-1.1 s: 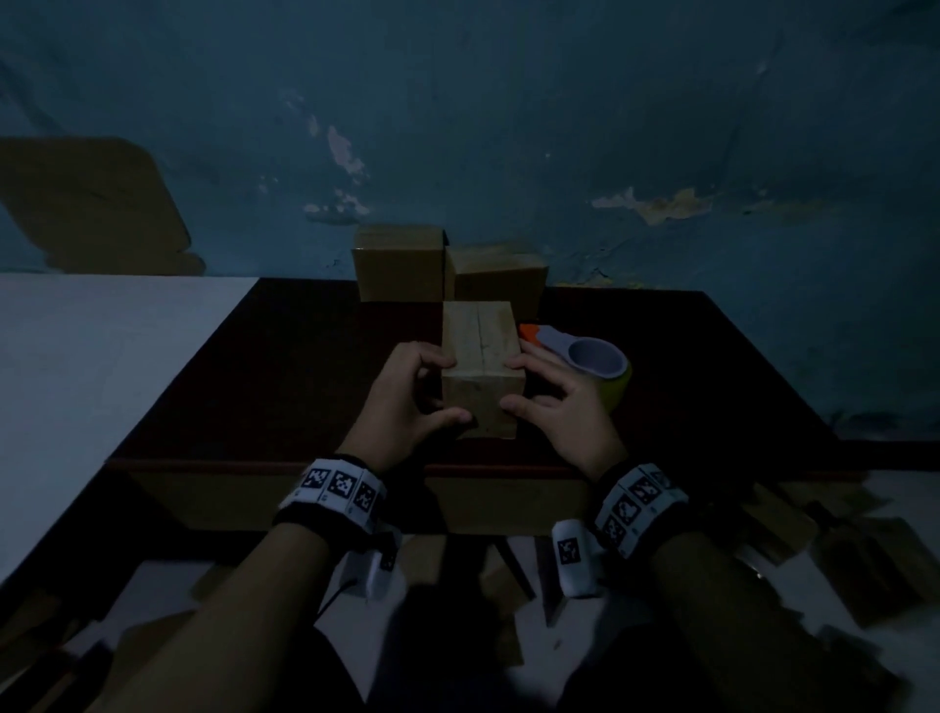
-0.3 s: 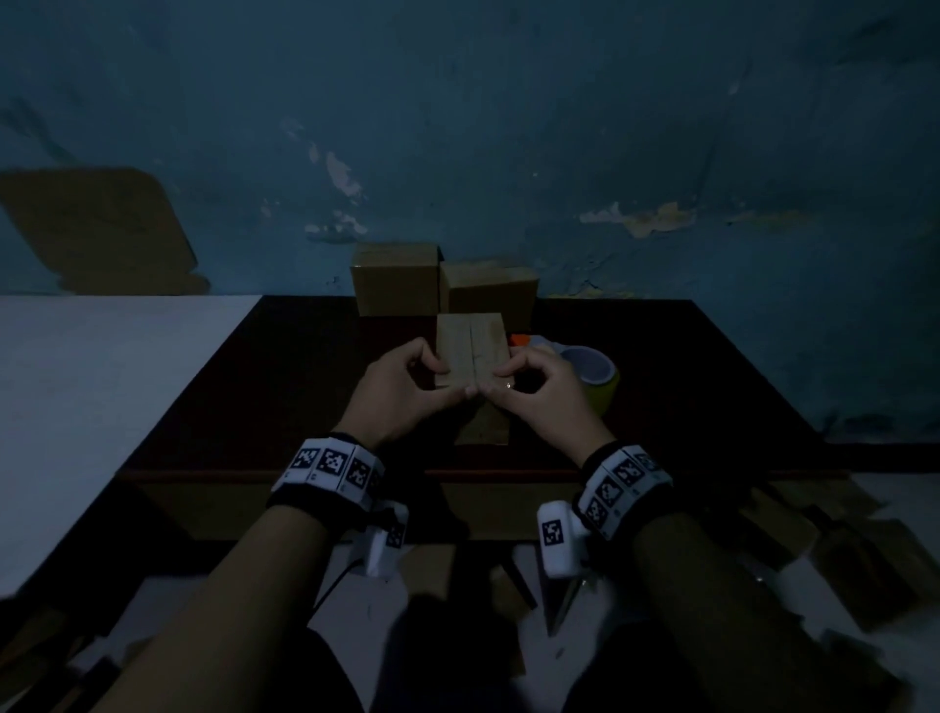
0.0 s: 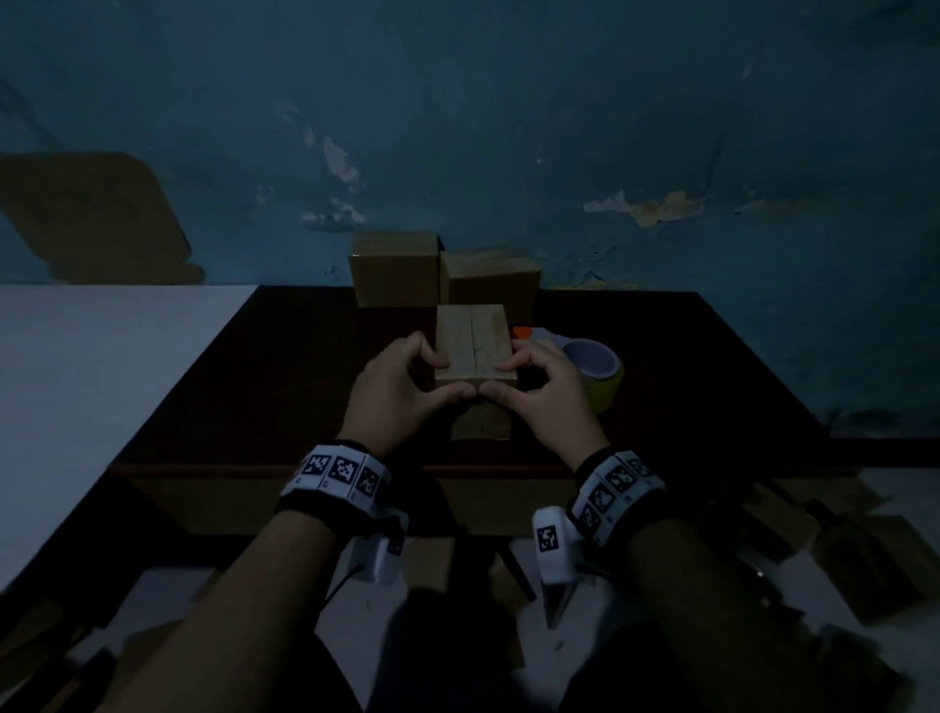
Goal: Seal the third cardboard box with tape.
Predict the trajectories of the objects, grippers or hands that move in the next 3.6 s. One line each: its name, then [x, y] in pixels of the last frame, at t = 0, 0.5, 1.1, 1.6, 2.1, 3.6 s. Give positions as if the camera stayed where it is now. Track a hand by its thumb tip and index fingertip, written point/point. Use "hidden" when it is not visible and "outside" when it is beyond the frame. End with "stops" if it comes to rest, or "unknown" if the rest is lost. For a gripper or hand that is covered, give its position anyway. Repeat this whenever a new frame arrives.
small taped cardboard box: [476, 369] [475, 369] [474, 368] [476, 368] [444, 350] [393, 293]
left hand: [468, 391]/[438, 369] [471, 399]/[439, 371] [450, 379]/[439, 372] [453, 376]/[442, 366] [456, 390]/[421, 344] [383, 333]/[377, 287]
right hand: [482, 387]/[501, 372] [483, 386]/[498, 372] [500, 373]/[498, 371] [499, 371]/[497, 367] [472, 369]/[455, 345] [411, 314]/[428, 272]

